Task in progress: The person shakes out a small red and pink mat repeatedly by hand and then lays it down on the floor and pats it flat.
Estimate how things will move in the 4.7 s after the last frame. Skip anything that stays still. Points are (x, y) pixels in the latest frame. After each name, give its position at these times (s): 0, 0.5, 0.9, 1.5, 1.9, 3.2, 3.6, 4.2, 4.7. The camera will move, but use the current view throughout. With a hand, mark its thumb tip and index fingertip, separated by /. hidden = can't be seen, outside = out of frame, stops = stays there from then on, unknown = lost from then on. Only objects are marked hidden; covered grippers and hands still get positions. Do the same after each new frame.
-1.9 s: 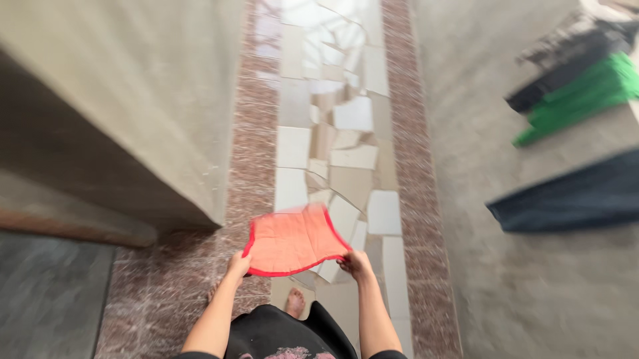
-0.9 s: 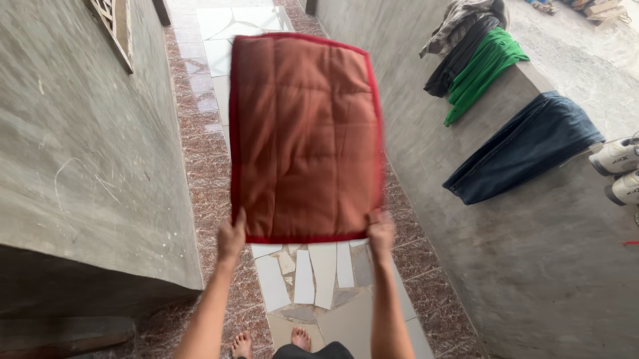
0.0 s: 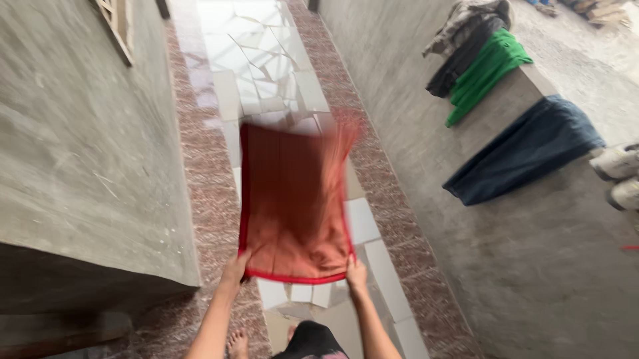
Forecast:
red and pink mat: (296, 202) (298, 167) (287, 285) (292, 274) (294, 226) (297, 204) (294, 269) (282, 256) (286, 228)
left hand: (251, 247)/(256, 254) (218, 217)/(228, 213) (248, 239)/(254, 244) (245, 246)/(249, 252) (232, 245)/(240, 250) (231, 237)/(236, 243) (244, 233)/(245, 243) (244, 212)/(248, 218) (244, 250)/(246, 258)
right hand: (352, 243)/(347, 250) (381, 221)/(378, 217) (355, 222)/(348, 231) (338, 234)/(336, 244) (365, 238)/(362, 232) (376, 240)/(373, 232) (350, 214)/(346, 220) (352, 195)/(346, 207) (335, 248)/(332, 249)

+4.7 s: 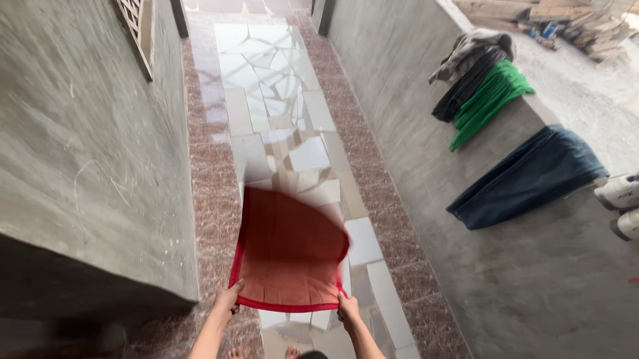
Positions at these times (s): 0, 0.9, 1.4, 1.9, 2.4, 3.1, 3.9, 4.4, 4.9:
red and pink mat: (292, 251) (291, 258) (295, 288) (292, 262) (305, 207) (305, 236) (304, 277) (318, 201) (313, 208)
left hand: (248, 272)/(249, 280) (233, 228)/(239, 224) (247, 259)/(249, 268) (239, 279)/(240, 282) (237, 254)/(240, 257) (244, 269)/(247, 276) (247, 282)/(249, 280) (243, 266)/(247, 267) (232, 230)/(233, 245)
right hand: (340, 274)/(336, 275) (372, 226)/(366, 226) (344, 252)/(338, 265) (336, 287)/(333, 297) (374, 257)/(366, 254) (358, 277)/(352, 282) (333, 279)/(327, 289) (357, 277)/(352, 281) (395, 254)/(389, 254)

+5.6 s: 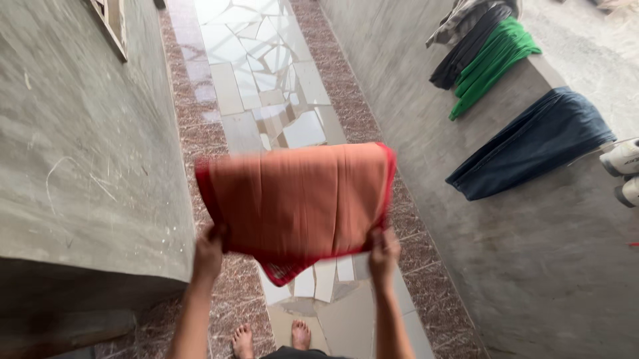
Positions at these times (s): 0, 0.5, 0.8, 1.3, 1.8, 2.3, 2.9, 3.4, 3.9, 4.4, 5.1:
red and pink mat: (298, 201) (292, 248) (294, 270) (292, 200) (301, 206) (315, 239) (293, 261) (296, 238) (301, 275) (294, 201) (301, 200)
left hand: (221, 227)/(229, 225) (215, 207)/(226, 212) (240, 269)/(244, 272) (230, 251)/(234, 240) (214, 209)/(226, 215) (241, 220)/(246, 221) (251, 219)/(255, 223) (249, 254)/(253, 257) (226, 214)/(235, 218) (248, 210)/(238, 204) (223, 218)/(229, 228)
right hand: (377, 230)/(373, 230) (376, 209)/(375, 205) (335, 266)/(333, 269) (366, 242)/(359, 239) (382, 218)/(380, 213) (385, 220)/(378, 221) (346, 206)/(342, 209) (343, 249)/(335, 251) (373, 206)/(364, 205) (349, 219)/(347, 209) (375, 222)/(375, 219)

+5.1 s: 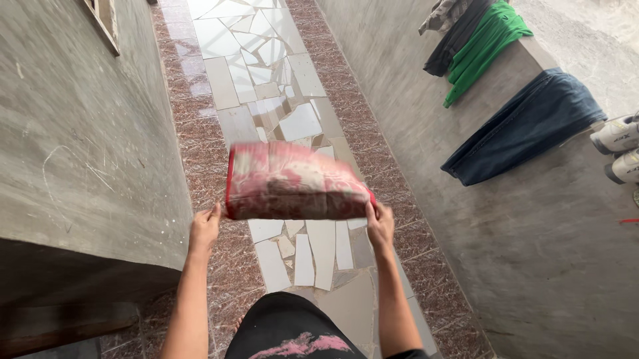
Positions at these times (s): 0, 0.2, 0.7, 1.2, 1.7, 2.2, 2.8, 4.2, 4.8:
red and pink mat: (295, 185) (320, 195) (329, 273) (303, 257) (303, 174) (298, 215) (293, 212) (295, 249) (298, 224)
left hand: (219, 206)/(225, 216) (249, 229)/(252, 242) (282, 259)/(277, 276) (260, 235)/(257, 237) (233, 218)/(241, 224) (237, 221)/(238, 222) (227, 219)/(234, 226) (246, 245)/(247, 252) (241, 226)/(245, 235)
right hand: (368, 205)/(368, 203) (349, 225)/(342, 223) (354, 224)/(353, 228) (352, 247)/(349, 248) (365, 201)/(368, 209) (366, 203)/(373, 189) (352, 199)/(350, 204) (341, 236)/(336, 242) (348, 229)/(346, 238)

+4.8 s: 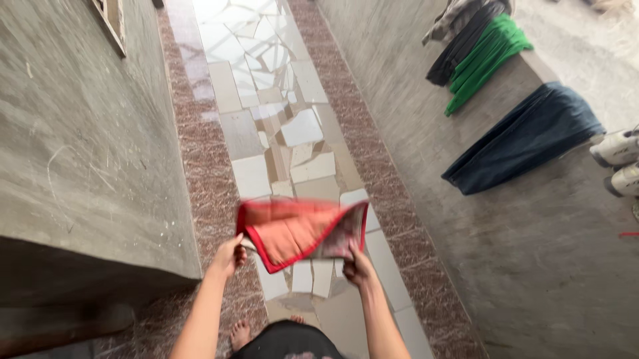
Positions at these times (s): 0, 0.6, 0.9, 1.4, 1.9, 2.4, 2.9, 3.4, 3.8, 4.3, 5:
red and pink mat: (300, 231) (402, 247) (290, 240) (464, 302) (245, 228) (448, 306) (230, 244) (414, 320) (332, 266) (332, 264) (248, 243)
left hand: (243, 232)/(247, 241) (215, 232)/(213, 231) (268, 232)/(266, 229) (173, 242)/(173, 241) (260, 222)/(245, 208) (191, 240)/(179, 238) (237, 222)/(226, 212) (214, 250)/(210, 247) (237, 232)/(229, 228) (250, 227)/(235, 214) (266, 211)/(258, 203)
right hand: (350, 237)/(348, 246) (336, 244)/(334, 247) (312, 265)/(303, 250) (424, 266)/(426, 274) (286, 262)/(289, 247) (419, 273)/(418, 274) (268, 268)/(259, 261) (414, 263)/(406, 272) (309, 255)/(309, 254) (365, 257)/(359, 256) (269, 265)/(272, 254)

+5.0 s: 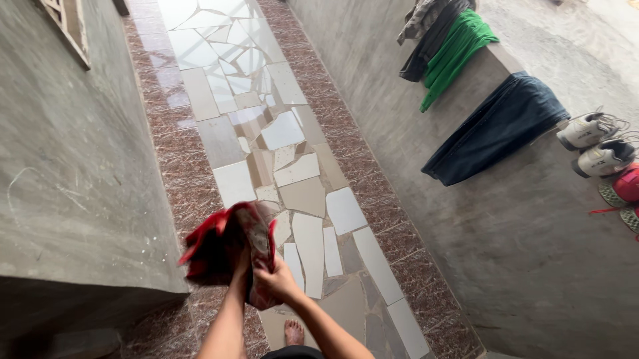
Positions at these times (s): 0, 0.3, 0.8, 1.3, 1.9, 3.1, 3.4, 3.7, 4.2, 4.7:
red and pink mat: (235, 249) (335, 256) (349, 259) (355, 268) (218, 266) (322, 261) (450, 312) (318, 260) (306, 241) (229, 280)
left hand: (251, 215)/(242, 208) (238, 231)/(224, 224) (210, 230)/(205, 232) (221, 231)/(206, 227) (241, 227)/(225, 216) (244, 239)/(226, 230) (192, 257)/(175, 254) (229, 243)/(214, 240) (285, 247)/(291, 252) (226, 262)/(228, 275)
right hand: (258, 270)/(260, 258) (346, 257)/(349, 259) (309, 266)/(311, 273) (367, 256)/(366, 264) (257, 285)/(255, 274) (340, 263)/(341, 262) (414, 281)/(418, 287) (298, 277)/(299, 277) (281, 270)/(283, 262) (297, 293)/(290, 280)

